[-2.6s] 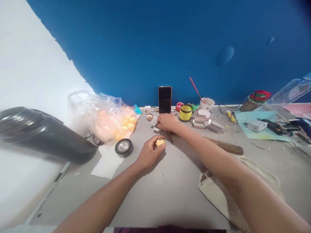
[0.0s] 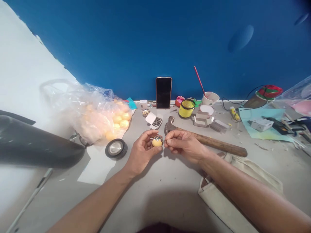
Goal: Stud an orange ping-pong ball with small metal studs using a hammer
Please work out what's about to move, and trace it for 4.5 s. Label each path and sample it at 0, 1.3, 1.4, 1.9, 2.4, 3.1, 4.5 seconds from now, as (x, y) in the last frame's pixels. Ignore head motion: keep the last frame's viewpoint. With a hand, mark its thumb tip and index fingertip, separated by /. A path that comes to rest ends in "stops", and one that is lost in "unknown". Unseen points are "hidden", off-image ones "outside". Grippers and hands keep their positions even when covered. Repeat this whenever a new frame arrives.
orange ping-pong ball with metal studs: (157, 142) (156, 142) (156, 143) (157, 145) (157, 146) (157, 145) (158, 148)
left hand: (163, 147)/(158, 134) (161, 147)/(161, 137) (161, 147)/(161, 137) (161, 148)/(161, 140) (159, 148)/(161, 140) (158, 148)/(161, 140) (161, 150)/(164, 145)
right hand: (167, 142)/(168, 142) (165, 144)/(166, 145) (165, 145)/(166, 145) (162, 149)/(164, 147) (161, 148)/(164, 148) (161, 148)/(164, 149) (162, 151)/(163, 150)

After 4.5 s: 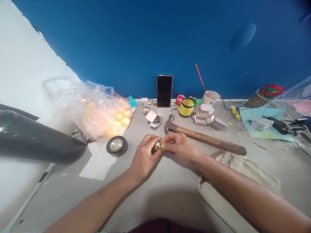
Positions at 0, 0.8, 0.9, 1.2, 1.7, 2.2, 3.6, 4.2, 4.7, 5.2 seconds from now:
orange ping-pong ball with metal studs: (158, 146) (160, 144) (160, 144) (160, 145) (148, 140) (151, 141) (152, 145) (154, 145) (150, 144) (153, 142)
wooden-handled claw hammer: (204, 138) (204, 138) (204, 138) (204, 138) (206, 139) (192, 135) (196, 138) (198, 135) (210, 135) (206, 136)
left hand: (161, 147)/(164, 143) (165, 150)/(165, 140) (165, 150)/(166, 140) (166, 149)/(166, 140) (156, 143)/(154, 139) (159, 143)/(158, 138) (160, 147)/(160, 141) (161, 149)/(160, 146) (162, 143)/(156, 148) (149, 128)/(160, 136)
right hand: (161, 148)/(163, 148) (161, 143)/(166, 144) (162, 144)/(166, 144) (173, 133)/(175, 131) (179, 125)/(181, 126) (171, 140)/(173, 135) (171, 143)/(171, 138) (174, 138)/(179, 135) (180, 130)/(181, 127) (179, 130)/(181, 128)

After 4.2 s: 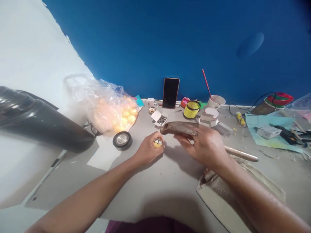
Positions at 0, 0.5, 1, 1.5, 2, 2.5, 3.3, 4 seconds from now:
orange ping-pong ball with metal studs: (157, 142) (154, 140) (156, 139) (160, 136) (158, 138) (159, 140) (161, 143) (164, 146)
wooden-handled claw hammer: (201, 136) (213, 137) (209, 139) stops
left hand: (164, 147)/(163, 144) (166, 141)/(159, 146) (154, 126)/(164, 134) (159, 132)/(165, 133) (161, 135)/(162, 137) (167, 140)/(164, 139) (165, 136)/(168, 140) (171, 150)/(167, 151)
right hand: (177, 136)/(182, 135) (183, 131)/(184, 128) stops

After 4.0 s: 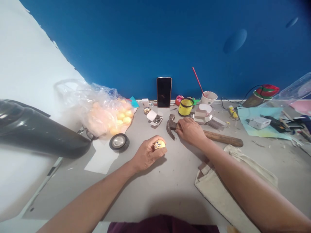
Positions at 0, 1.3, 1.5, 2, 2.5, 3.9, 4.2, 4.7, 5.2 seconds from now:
orange ping-pong ball with metal studs: (160, 145) (146, 132) (145, 131) (145, 132) (145, 132) (154, 132) (153, 132) (154, 133) (155, 134)
left hand: (167, 148)/(163, 150) (142, 123)/(150, 126) (141, 122)/(149, 125) (141, 122)/(149, 127) (140, 122)/(150, 127) (152, 130)/(155, 126) (155, 133)/(155, 127) (157, 136)/(155, 129) (157, 139)/(158, 129)
right hand: (179, 129)/(180, 127) (156, 121)/(159, 120) (157, 120)/(159, 122) (158, 120)/(160, 122) (157, 118)/(159, 119) (160, 131)/(161, 133) (160, 129)/(162, 133) (158, 132)/(161, 135) (158, 132)/(161, 136)

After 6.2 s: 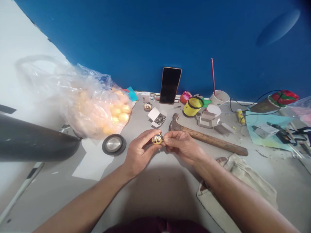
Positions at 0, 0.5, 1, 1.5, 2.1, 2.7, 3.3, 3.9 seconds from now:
right hand: (164, 140)/(166, 143) (163, 141)/(165, 144) (161, 145)/(164, 143) (163, 143)/(166, 141) (161, 148)/(160, 139) (162, 148)/(159, 134) (162, 145)/(157, 138) (163, 144)/(158, 143)

